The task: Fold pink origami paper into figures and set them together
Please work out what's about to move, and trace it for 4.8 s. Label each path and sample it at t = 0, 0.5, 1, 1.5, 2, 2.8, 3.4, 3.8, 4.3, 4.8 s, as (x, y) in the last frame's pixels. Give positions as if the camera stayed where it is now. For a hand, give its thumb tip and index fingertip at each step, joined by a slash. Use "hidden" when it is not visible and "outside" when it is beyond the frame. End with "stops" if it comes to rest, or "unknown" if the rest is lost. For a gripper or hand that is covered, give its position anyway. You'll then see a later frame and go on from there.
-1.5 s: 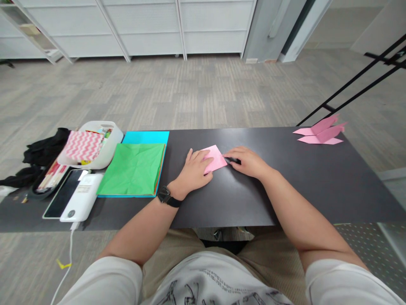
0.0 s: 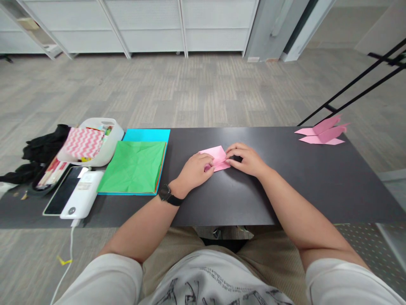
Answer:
left hand: (212, 167)/(214, 170) (214, 172)/(215, 174) (219, 176)/(219, 173) (216, 177)/(219, 176) (214, 172)/(222, 172) (216, 176)/(223, 173) (219, 168)/(220, 167) (220, 172)/(220, 161) (220, 174)/(221, 159) (221, 186)/(223, 163)
right hand: (227, 160)/(226, 161) (229, 155)/(228, 157) (229, 153)/(229, 156) (224, 153)/(224, 153) (222, 153)/(222, 148) (223, 155)/(222, 155) (221, 158)/(217, 156) (223, 165)/(221, 165) (225, 161)/(222, 161) (225, 155)/(223, 156)

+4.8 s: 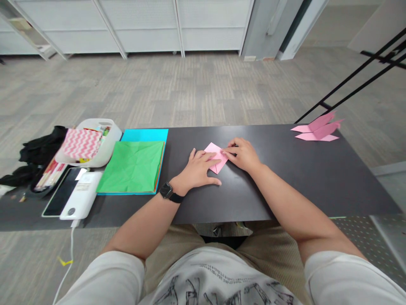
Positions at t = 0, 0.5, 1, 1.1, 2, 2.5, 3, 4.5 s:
left hand: (220, 184)/(221, 161) (218, 185)/(219, 175) (213, 165)/(219, 159) (213, 166)/(219, 161) (212, 167)/(218, 161) (209, 166)/(220, 160) (206, 166)/(219, 161) (200, 159)/(209, 150)
right hand: (223, 153)/(221, 154) (223, 156)/(220, 157) (223, 157)/(221, 158) (223, 159)/(221, 160) (220, 172)/(218, 173) (224, 159)/(222, 160) (226, 150)/(222, 150) (226, 158)/(220, 157)

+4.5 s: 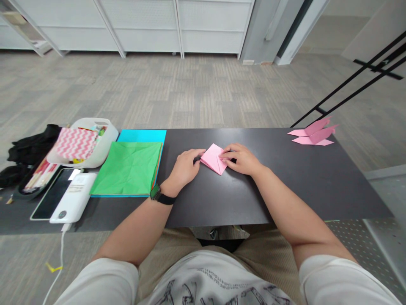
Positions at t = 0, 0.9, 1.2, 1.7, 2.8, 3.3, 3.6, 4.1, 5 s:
folded pink origami paper: (215, 158) (213, 162) (214, 163) (213, 162) (212, 163) (212, 165) (212, 166) (211, 165) (214, 160)
left hand: (198, 162)/(207, 153) (203, 164)/(209, 165) (206, 167)/(209, 169) (204, 166)/(208, 165) (201, 166)/(204, 166) (207, 164)/(208, 162) (207, 162)/(209, 158) (204, 160)/(207, 156) (209, 170)/(213, 161)
right hand: (224, 161)/(218, 159) (219, 170)/(213, 171) (222, 168)/(214, 171) (221, 171)/(215, 175) (222, 171)/(216, 174) (221, 172)/(216, 177) (221, 171)/(216, 175) (216, 172)/(209, 170) (221, 164)/(217, 159)

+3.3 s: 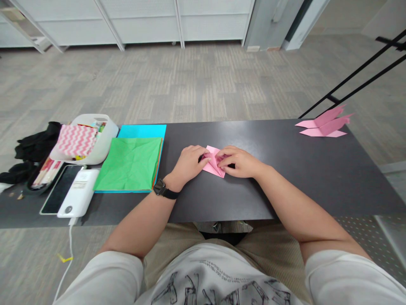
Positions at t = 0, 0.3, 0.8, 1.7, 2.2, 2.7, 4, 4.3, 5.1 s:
left hand: (209, 159)/(209, 157) (209, 157)/(211, 152) (205, 155)/(209, 150) (211, 165)/(215, 155) (215, 167)/(217, 155) (213, 166)/(214, 153) (219, 181)/(220, 168) (217, 182)/(222, 171) (214, 168)/(217, 157)
right hand: (223, 167)/(218, 172) (223, 166)/(218, 170) (218, 167)/(211, 165) (223, 159)/(219, 153) (223, 158)/(218, 151) (223, 157)/(216, 151) (221, 158)/(213, 156) (222, 158)/(212, 156) (224, 158)/(215, 159)

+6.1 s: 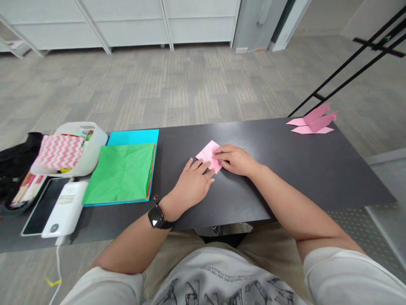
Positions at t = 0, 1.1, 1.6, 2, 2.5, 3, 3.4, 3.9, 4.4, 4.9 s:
folded pink origami paper: (211, 157) (211, 159) (209, 161) (209, 163) (211, 165) (212, 169) (212, 171) stops
left hand: (212, 179)/(216, 173) (203, 158)/(202, 148) (203, 159)/(203, 152) (203, 159)/(204, 152) (202, 159)/(203, 157) (205, 160)/(207, 159) (204, 160)/(206, 162) (207, 160)/(208, 162) (205, 171)/(210, 169) (204, 174)/(211, 169)
right hand: (220, 160)/(211, 161) (218, 164)/(210, 165) (215, 179)/(210, 181) (217, 173)/(211, 175) (218, 161)/(213, 156) (215, 158)/(216, 158) (214, 160)/(214, 160) (214, 160)/(214, 162) (221, 164)/(212, 165) (224, 162)/(218, 165)

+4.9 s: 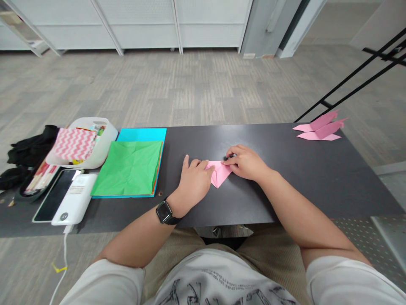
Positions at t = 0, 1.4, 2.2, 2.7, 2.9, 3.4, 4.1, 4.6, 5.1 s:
folded pink origami paper: (218, 173) (219, 172) (219, 172) (219, 172) (218, 173) (217, 170) (216, 170) (215, 172) (215, 160)
left hand: (209, 173)/(215, 169) (211, 178)/(215, 170) (208, 177)/(215, 170) (210, 168)/(211, 160) (209, 164)/(211, 158) (208, 160)/(210, 161) (212, 165)/(215, 162) (214, 164)/(211, 164) (205, 166)/(215, 163)
right hand: (228, 163)/(222, 166) (234, 159)/(220, 162) (236, 158)/(224, 162) (226, 162)/(222, 160) (223, 163)/(221, 161) (221, 163)/(216, 162) (223, 159)/(225, 164) (223, 167)/(218, 165) (225, 159)/(219, 155)

